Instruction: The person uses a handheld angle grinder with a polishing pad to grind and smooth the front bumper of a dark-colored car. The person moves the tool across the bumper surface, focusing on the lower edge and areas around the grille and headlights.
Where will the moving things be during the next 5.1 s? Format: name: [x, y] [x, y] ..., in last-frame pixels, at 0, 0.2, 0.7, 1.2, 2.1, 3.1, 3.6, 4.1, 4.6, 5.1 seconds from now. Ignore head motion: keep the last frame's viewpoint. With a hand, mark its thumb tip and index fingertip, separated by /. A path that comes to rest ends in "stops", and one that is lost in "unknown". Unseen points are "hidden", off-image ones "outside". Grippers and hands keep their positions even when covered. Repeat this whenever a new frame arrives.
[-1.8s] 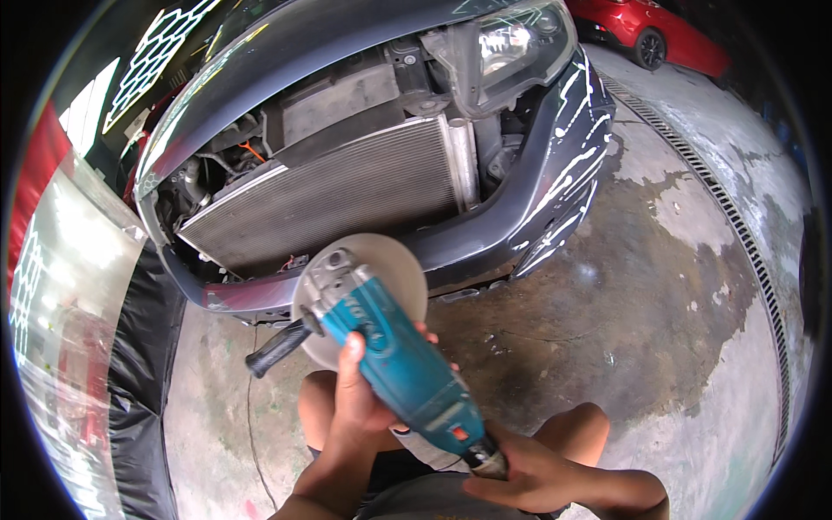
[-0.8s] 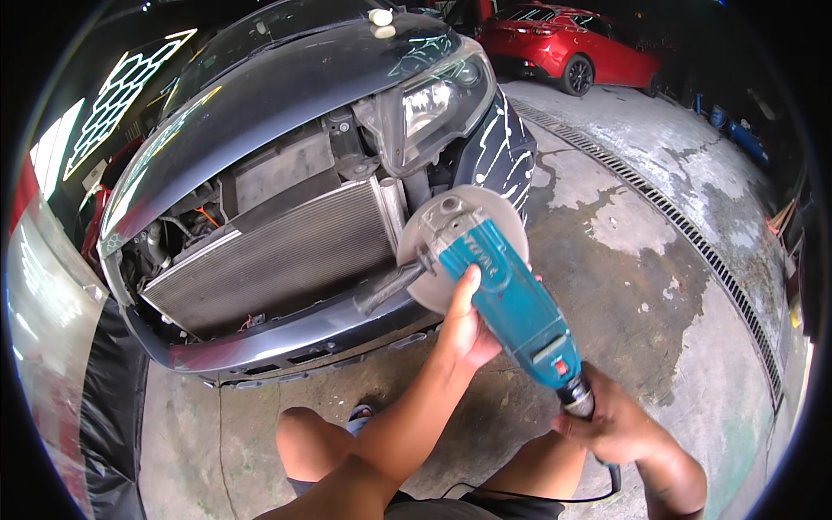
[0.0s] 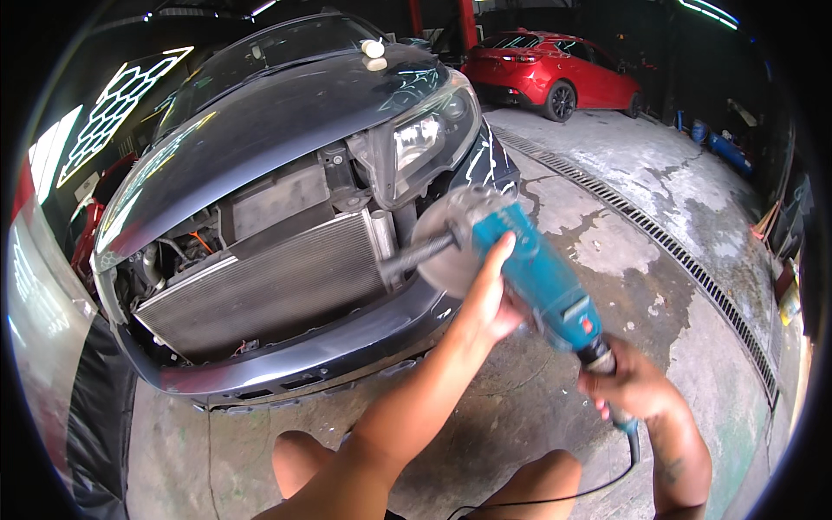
teal angle grinder with polishing pad: [511, 247] [517, 226] [434, 380] [463, 317] [458, 303] [437, 372] [244, 435] [432, 406] [372, 434] [433, 403]
left hand: [507, 235]/[533, 242] [511, 219]/[538, 230] [433, 392]/[463, 376] [448, 316]/[489, 308] [444, 297]/[480, 299] [436, 393]/[449, 379] [232, 456]/[268, 424] [420, 448]/[428, 413] [377, 475]/[383, 441] [421, 449]/[434, 418]
right hand: [581, 389]/[579, 356] [578, 370]/[580, 343] [504, 499]/[502, 469] [527, 448]/[531, 415] [523, 437]/[519, 405] [479, 510]/[483, 486] outside/[342, 503] [418, 491]/[430, 486] [382, 492]/[395, 479] [430, 479]/[445, 472]

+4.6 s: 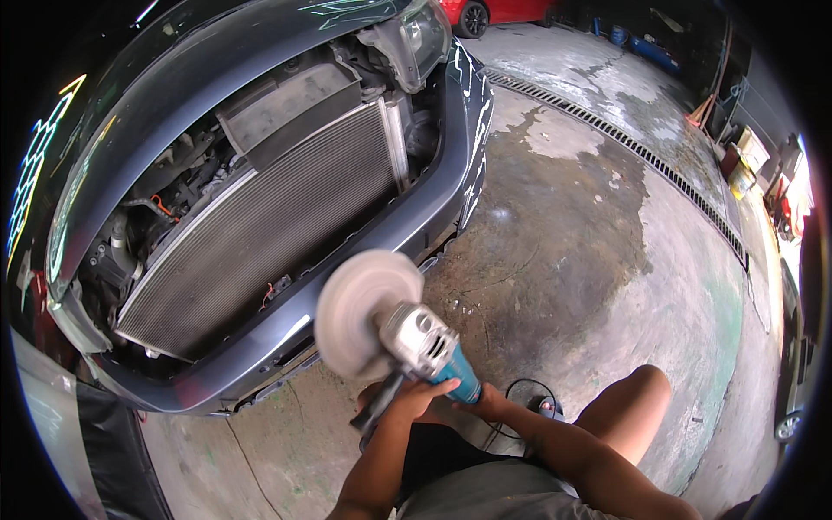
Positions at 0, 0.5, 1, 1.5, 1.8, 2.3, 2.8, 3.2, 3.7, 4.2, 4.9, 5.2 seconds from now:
teal angle grinder with polishing pad: [424, 348] [483, 284] [441, 331] [513, 199] [514, 146] [521, 169] [477, 248] [456, 272] [402, 340] [285, 424] [458, 331] [334, 419]
left hand: [455, 383]/[441, 349] [506, 321]/[495, 293] [473, 340]/[468, 308] [525, 206]/[530, 202] [498, 141]/[526, 148] [510, 164]/[533, 172] [491, 254]/[500, 250] [493, 291]/[483, 268] [436, 369]/[429, 323] [292, 455]/[302, 390] [474, 382]/[465, 342] [376, 445]/[356, 386]
right hand: [456, 407]/[459, 390] [503, 365]/[511, 356] [537, 413]/[526, 388] [575, 319]/[578, 303] [569, 260]/[582, 252] [578, 285]/[588, 268] [568, 374]/[560, 346] [542, 381]/[535, 354] [508, 415]/[503, 380] [412, 468]/[412, 428] [478, 399]/[481, 382] [428, 432]/[421, 402]

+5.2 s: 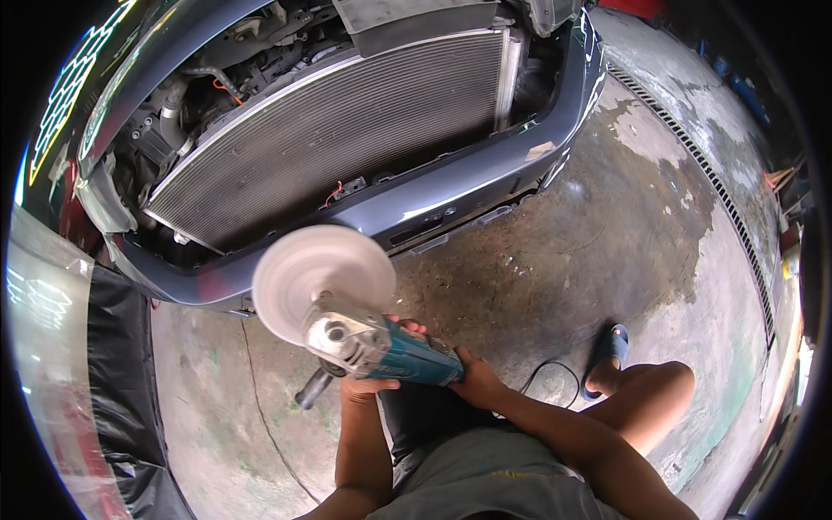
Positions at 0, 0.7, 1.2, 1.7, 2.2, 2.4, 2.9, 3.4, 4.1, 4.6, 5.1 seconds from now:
teal angle grinder with polishing pad: [361, 344] [544, 226] [433, 287] [581, 206] [319, 333] [336, 322] [502, 243] [226, 356] [434, 300] [507, 243] [542, 253]
left hand: [403, 386]/[399, 315] [555, 280]/[549, 255] [487, 333]/[481, 271] [612, 244]/[602, 222] [344, 375]/[357, 301] [364, 365]/[374, 292] [517, 310]/[512, 258] [218, 384]/[252, 322] [461, 350]/[465, 292] [537, 280]/[530, 239] [587, 291]/[544, 237]
right hand: [449, 382]/[453, 349] [491, 317]/[494, 306] [472, 350]/[472, 327] [600, 334]/[606, 334] [436, 408]/[442, 345] [446, 406]/[455, 348] [518, 379]/[523, 371] [371, 449]/[346, 360] [506, 409]/[509, 368] [556, 354]/[546, 319] [598, 335]/[574, 293]

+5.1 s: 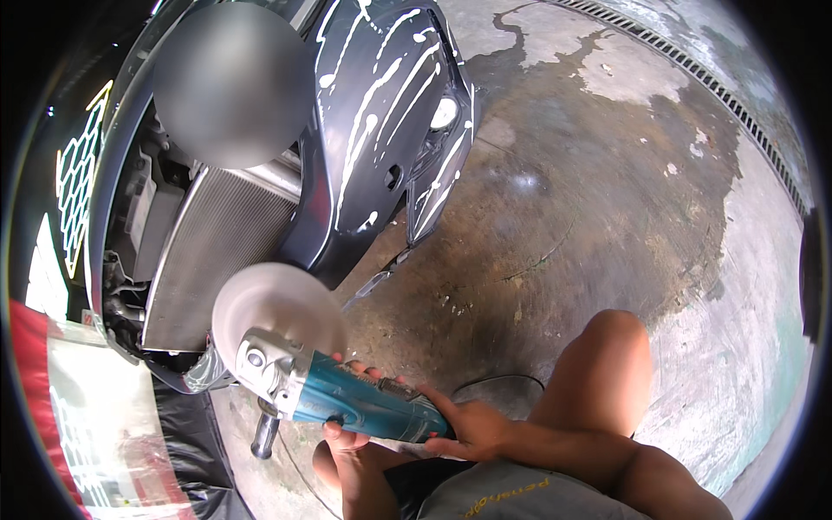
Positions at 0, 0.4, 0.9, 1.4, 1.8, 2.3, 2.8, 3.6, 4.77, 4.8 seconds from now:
teal angle grinder with polishing pad: [309, 383] [291, 456] [297, 458] [262, 468] [274, 465] [273, 409] [288, 414] [387, 330] [357, 461] [357, 459]
left hand: [330, 431]/[333, 355] [384, 499]/[315, 389] [434, 478]/[357, 393] [401, 492]/[330, 402] [418, 485]/[334, 387] [395, 456]/[330, 364] [402, 441]/[343, 365] [489, 398]/[465, 357] [382, 505]/[382, 491] [383, 502]/[383, 490]
right hand: [428, 443]/[425, 384] [439, 443]/[400, 383] [458, 461]/[408, 400] [421, 466]/[377, 408] [405, 432]/[373, 375] [379, 421]/[365, 360] [392, 415]/[371, 360] [448, 379]/[420, 323] [474, 457]/[423, 404] [473, 459]/[422, 405]

